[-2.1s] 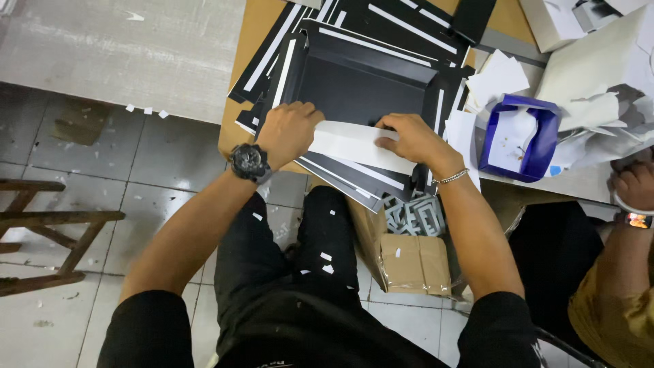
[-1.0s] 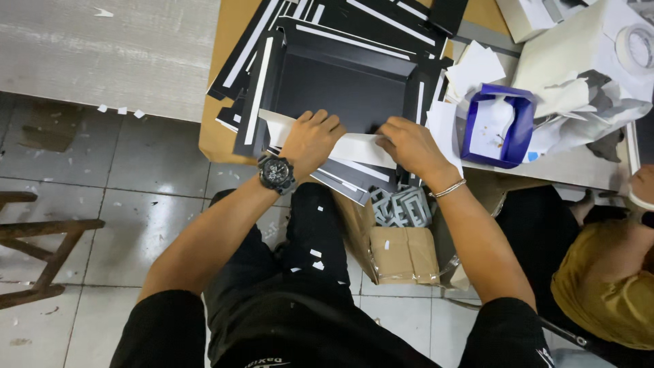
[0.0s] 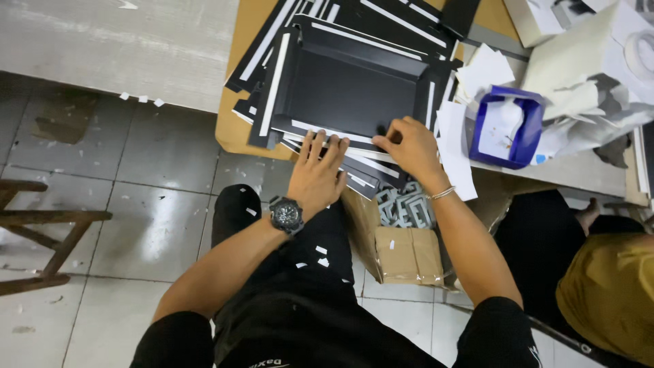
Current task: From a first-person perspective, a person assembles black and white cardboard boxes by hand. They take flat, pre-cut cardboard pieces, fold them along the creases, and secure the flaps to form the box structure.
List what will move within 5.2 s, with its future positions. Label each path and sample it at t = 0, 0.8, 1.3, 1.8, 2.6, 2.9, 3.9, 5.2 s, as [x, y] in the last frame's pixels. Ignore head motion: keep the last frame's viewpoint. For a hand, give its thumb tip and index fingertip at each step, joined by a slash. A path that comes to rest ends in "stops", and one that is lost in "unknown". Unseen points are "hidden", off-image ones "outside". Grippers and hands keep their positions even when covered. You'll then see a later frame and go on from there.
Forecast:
black and white cardboard box blank: [353, 93] [353, 94] [350, 91] [353, 95] [357, 101] [356, 105] [344, 112] [366, 92]
left hand: [346, 170]/[349, 139] [340, 179]/[339, 150] [336, 180]/[345, 141] [334, 175]/[346, 140] [290, 134]/[275, 117] [291, 144]/[269, 129] [263, 145]/[262, 137] [424, 125]/[435, 110]
right hand: [371, 140]/[389, 142] [284, 119]/[297, 112] [365, 137]/[378, 126] [403, 148]/[422, 136] [423, 169]/[428, 169] [415, 171]/[423, 171] [406, 177]/[403, 180] [437, 121]/[449, 117]

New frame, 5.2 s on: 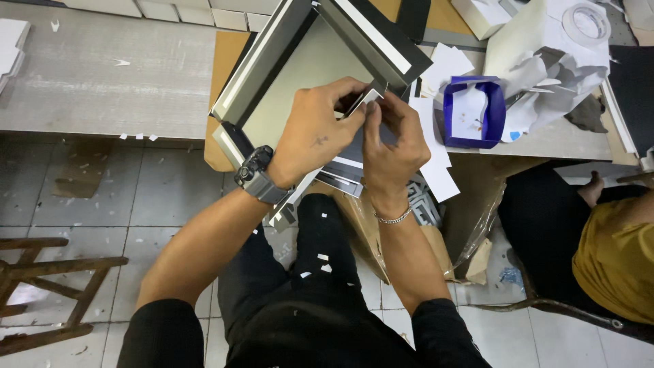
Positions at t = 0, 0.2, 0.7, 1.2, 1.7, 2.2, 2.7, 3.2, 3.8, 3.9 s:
black and white cardboard box blank: [312, 87] [310, 82] [304, 80] [303, 84] [302, 91] [259, 101] [206, 142] [176, 158] [177, 163] [177, 164]
left hand: [366, 105]/[374, 92] [360, 105]/[370, 98] [358, 105]/[368, 94] [349, 104]/[362, 94] [359, 116]/[372, 98] [285, 126]/[302, 110] [239, 169]/[257, 158] [235, 171]/[242, 171] [249, 174]/[255, 180] [252, 176]/[262, 176]
right hand: [378, 101]/[386, 95] [382, 100]/[386, 94] [375, 100]/[379, 94] [373, 108]/[374, 103] [375, 108]/[379, 109] [353, 136]/[361, 124] [273, 171]/[270, 160] [256, 180]/[264, 163] [275, 185]/[269, 166] [277, 186]/[275, 167]

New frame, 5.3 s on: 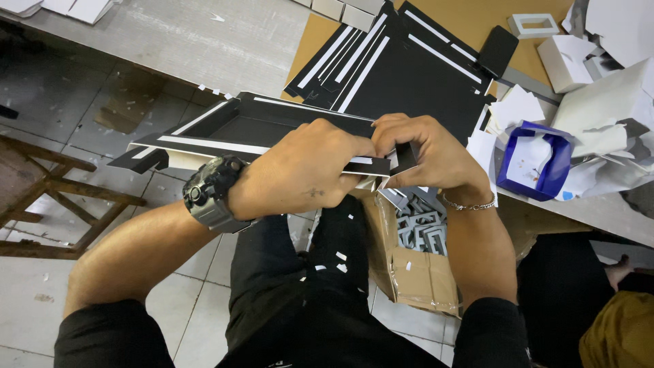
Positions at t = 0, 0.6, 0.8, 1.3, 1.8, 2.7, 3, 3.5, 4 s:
black and white cardboard box blank: [281, 131] [285, 129] [288, 128] [298, 117] [193, 138] [142, 312] [118, 314] [106, 268] [120, 238]
left hand: [360, 175]/[367, 167] [362, 177]/[372, 165] [365, 176]/[374, 164] [326, 164]/[338, 152] [109, 183]/[103, 157] [143, 277]/[124, 260] [130, 276]/[111, 261] [120, 241]/[106, 232] [112, 252]/[118, 241]
right hand: [372, 188]/[380, 169] [376, 192]/[380, 171] [381, 189]/[379, 171] [357, 161]/[362, 113] [313, 85]/[300, 63] [125, 255]/[108, 259] [96, 259]/[98, 261] [100, 217]/[103, 219] [153, 213]/[128, 153]

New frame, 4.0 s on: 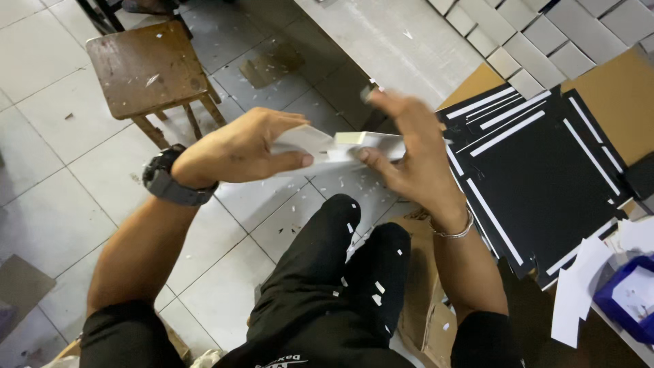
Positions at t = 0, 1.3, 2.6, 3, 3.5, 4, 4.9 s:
black and white cardboard box blank: [322, 155] [377, 190] [378, 193] [363, 167] [336, 129] [328, 174] [361, 187]
left hand: [312, 162]/[315, 157] [355, 227]/[348, 212] [342, 203]/[339, 201] [309, 172]/[305, 160] [239, 143]/[242, 123] [339, 163]/[334, 153] [376, 156]/[375, 150]
right hand: [353, 150]/[369, 100] [378, 204]/[404, 197] [366, 193]/[389, 196] [379, 178]/[392, 154] [446, 127]/[435, 123] [397, 131]/[406, 128] [393, 136]/[393, 139]

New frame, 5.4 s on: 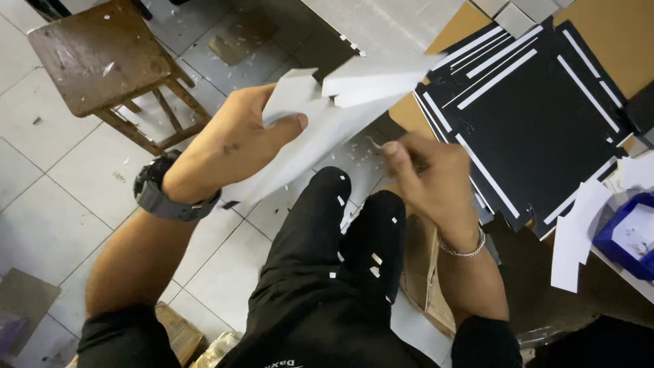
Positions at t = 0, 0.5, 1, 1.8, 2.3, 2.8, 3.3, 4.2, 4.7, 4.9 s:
black and white cardboard box blank: [312, 128] [346, 151] [365, 152] [344, 173] [344, 159] [341, 171] [345, 164] [344, 155] [334, 159] [328, 175]
left hand: [296, 124]/[304, 119] [332, 130]/[315, 132] [364, 150]/[358, 148] [389, 200]/[365, 204] [355, 200]/[349, 202] [382, 192]/[353, 202] [377, 190]/[356, 197] [358, 195]/[348, 196] [361, 198]/[345, 204] [362, 198]/[353, 208]
right hand: [386, 145]/[385, 164] [426, 145]/[439, 96] [398, 156]/[402, 140] [393, 211]/[405, 196] [388, 215]/[397, 198] [390, 207]/[403, 194] [388, 203]/[398, 188] [383, 208]/[392, 191] [377, 220]/[386, 203] [378, 217]/[386, 203]

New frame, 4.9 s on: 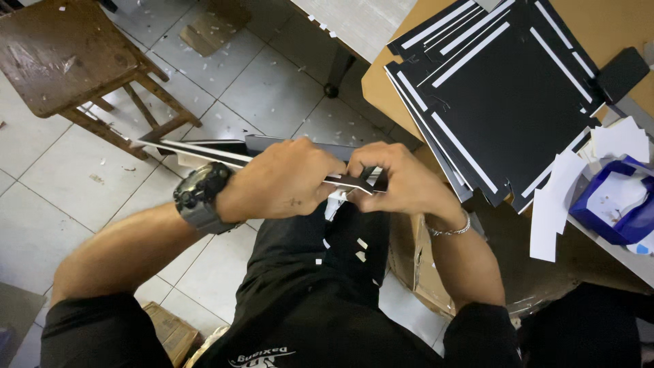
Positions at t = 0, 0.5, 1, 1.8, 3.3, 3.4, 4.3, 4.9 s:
black and white cardboard box blank: [296, 160] [293, 169] [312, 155] [278, 186] [310, 186] [310, 185] [310, 186] [304, 156]
left hand: [332, 182]/[324, 192] [331, 191]/[323, 186] [286, 157]/[283, 156] [313, 162]/[313, 147] [305, 145]/[319, 139] [307, 146]/[320, 140] [309, 144]/[326, 136] [296, 136]/[305, 129]
right hand: [351, 200]/[358, 186] [334, 196]/[344, 180] [392, 134]/[406, 85] [304, 148]/[320, 98] [325, 162]/[321, 164] [325, 166]/[323, 166] [327, 169]/[327, 168] [383, 160]/[396, 157]

